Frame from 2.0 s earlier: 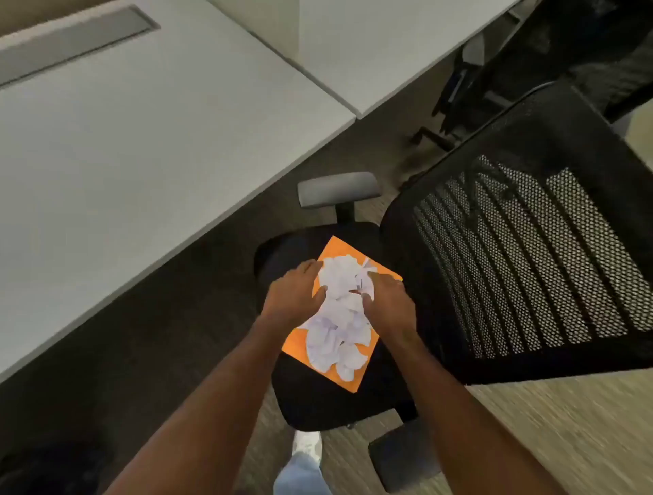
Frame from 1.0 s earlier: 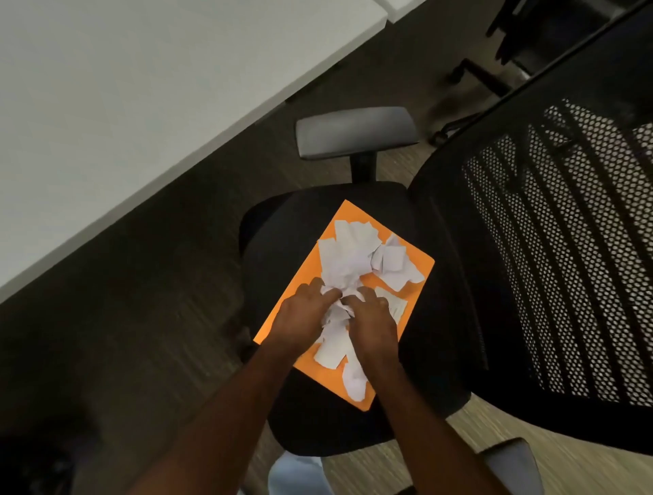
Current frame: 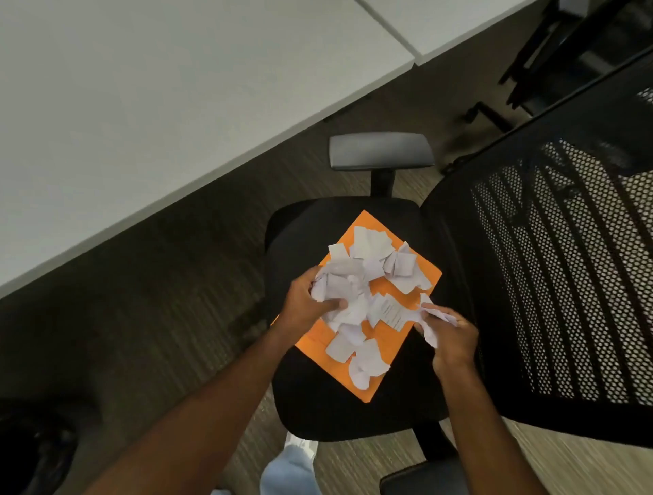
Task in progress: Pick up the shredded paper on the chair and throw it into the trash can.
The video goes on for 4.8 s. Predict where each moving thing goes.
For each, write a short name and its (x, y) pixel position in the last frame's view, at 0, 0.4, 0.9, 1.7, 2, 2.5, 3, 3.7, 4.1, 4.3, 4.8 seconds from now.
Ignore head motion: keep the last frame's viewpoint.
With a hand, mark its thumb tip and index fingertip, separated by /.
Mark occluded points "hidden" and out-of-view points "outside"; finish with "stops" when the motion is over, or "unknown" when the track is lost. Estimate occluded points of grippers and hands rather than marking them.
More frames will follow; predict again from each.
bunch of torn white paper: (340, 284) (301, 273) (116, 329) outside outside outside hidden hidden hidden hidden hidden
bunch of torn white paper: (431, 318) (411, 312) (246, 289) (6, 434) (10, 448) (6, 445) hidden hidden hidden hidden hidden
left hand: (349, 300)/(336, 272) (320, 289)/(307, 262) (143, 331)/(118, 310) outside outside outside outside (35, 384)/outside (209, 338)/(181, 292) (284, 329)/(270, 284) (368, 296)/(352, 246)
right hand: (420, 314)/(424, 308) (393, 306)/(398, 299) (214, 297)/(210, 293) outside outside outside outside (50, 363)/(61, 303) (256, 310)/(271, 263) (338, 303)/(356, 263) (390, 287)/(385, 239)

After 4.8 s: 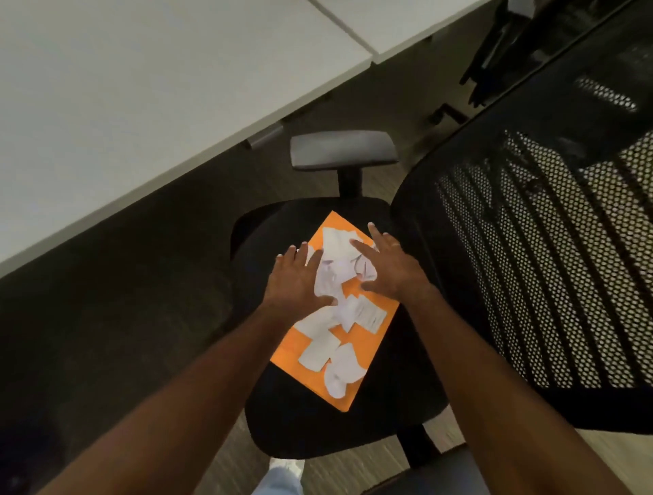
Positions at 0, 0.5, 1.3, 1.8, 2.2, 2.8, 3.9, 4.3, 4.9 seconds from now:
bunch of torn white paper: (332, 267) (337, 268) (322, 270) (288, 257) (193, 263) outside outside hidden hidden
bunch of torn white paper: (364, 265) (353, 258) (371, 279) (354, 260) (272, 254) outside outside hidden hidden
left hand: (339, 298)/(320, 247) (337, 302)/(331, 256) (320, 281)/(313, 269) (289, 261)/(280, 247) (194, 266)/(182, 254) outside outside outside outside
right hand: (362, 287)/(354, 238) (348, 290)/(340, 244) (372, 274)/(367, 270) (350, 259)/(352, 252) (261, 248)/(264, 242) outside outside outside outside

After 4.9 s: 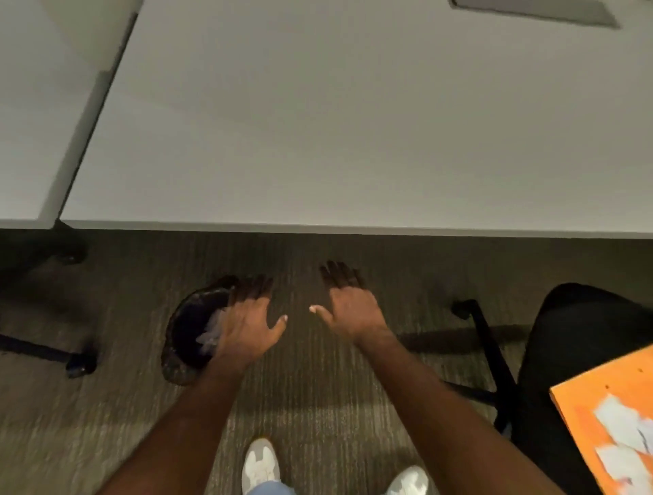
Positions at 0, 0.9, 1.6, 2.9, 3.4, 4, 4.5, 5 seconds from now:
bunch of torn white paper: (619, 429) (619, 429) (638, 454) (613, 411) (543, 342) (290, 318) (179, 327) (192, 326)
bunch of torn white paper: outside outside outside outside (612, 370) (366, 308) (227, 319) (217, 317)
left hand: (286, 317)/(266, 297) outside (624, 480)/(652, 424) (618, 420)/(616, 419) (555, 349)/(551, 347) (298, 318)/(293, 331) (186, 332)/(176, 341) (191, 328)/(180, 322)
right hand: (314, 303)/(328, 277) outside outside outside (617, 365)/(614, 373) (365, 302)/(367, 300) (223, 316)/(227, 308) (212, 332)/(221, 310)

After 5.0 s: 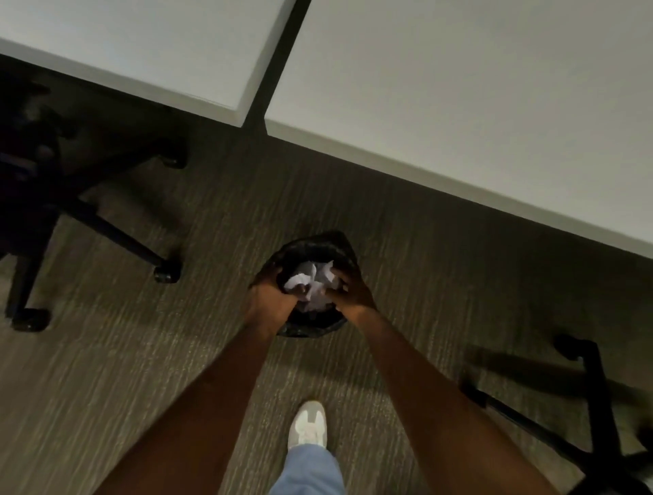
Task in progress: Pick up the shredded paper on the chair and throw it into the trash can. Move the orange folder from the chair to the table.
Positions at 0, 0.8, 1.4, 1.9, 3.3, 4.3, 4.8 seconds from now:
left hand: (304, 284)/(289, 273) (433, 296)/(393, 262) outside outside unknown
right hand: (321, 294)/(331, 272) (468, 304)/(492, 257) outside outside unknown

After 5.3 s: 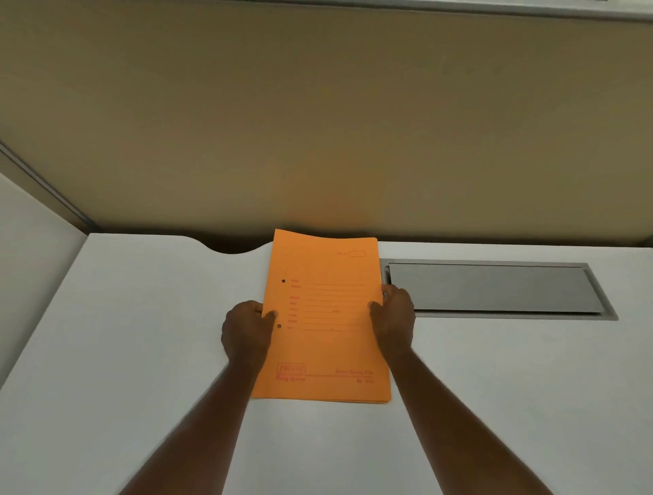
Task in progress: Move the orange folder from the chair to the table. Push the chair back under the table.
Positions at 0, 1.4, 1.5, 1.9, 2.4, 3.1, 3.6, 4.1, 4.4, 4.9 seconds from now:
orange folder: (323, 317) (329, 300) stops
left hand: (273, 311)/(269, 315) (200, 444)/(175, 346) outside/(136, 403) outside unknown
right hand: (376, 299)/(376, 291) (258, 441)/(311, 343) outside/(304, 386) outside unknown

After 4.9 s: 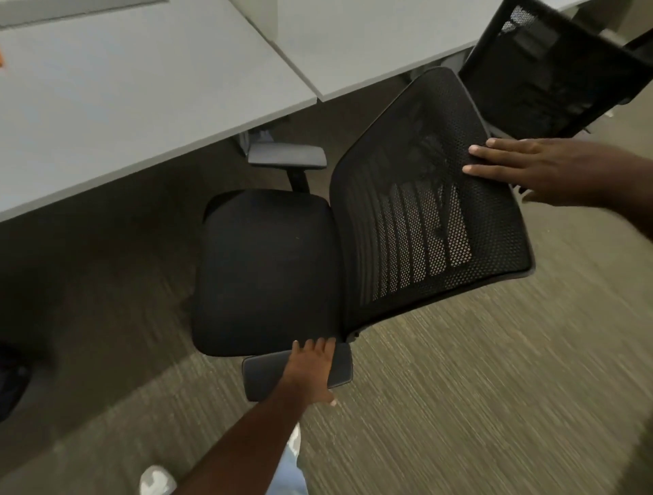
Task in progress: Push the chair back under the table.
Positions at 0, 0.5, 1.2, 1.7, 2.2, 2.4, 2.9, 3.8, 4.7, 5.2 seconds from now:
black mesh-back office chair: (345, 260) (344, 258) (327, 264) (286, 277) (213, 307) (183, 313) (166, 312) (105, 282) outside outside
left hand: (333, 397)/(330, 334) (320, 392)/(321, 343) (272, 397)/(282, 349) (188, 412)/(205, 363) (145, 295)/(139, 247) (118, 347)/(100, 281) (59, 353)/(13, 311) (12, 274)/outside outside outside
right hand: (535, 198)/(472, 162) (484, 209)/(438, 187) (453, 242)/(404, 216) (376, 295)/(331, 264) (220, 396)/(188, 316) (153, 378)/(146, 322) (141, 343)/(141, 295) (51, 259)/(51, 160) outside outside

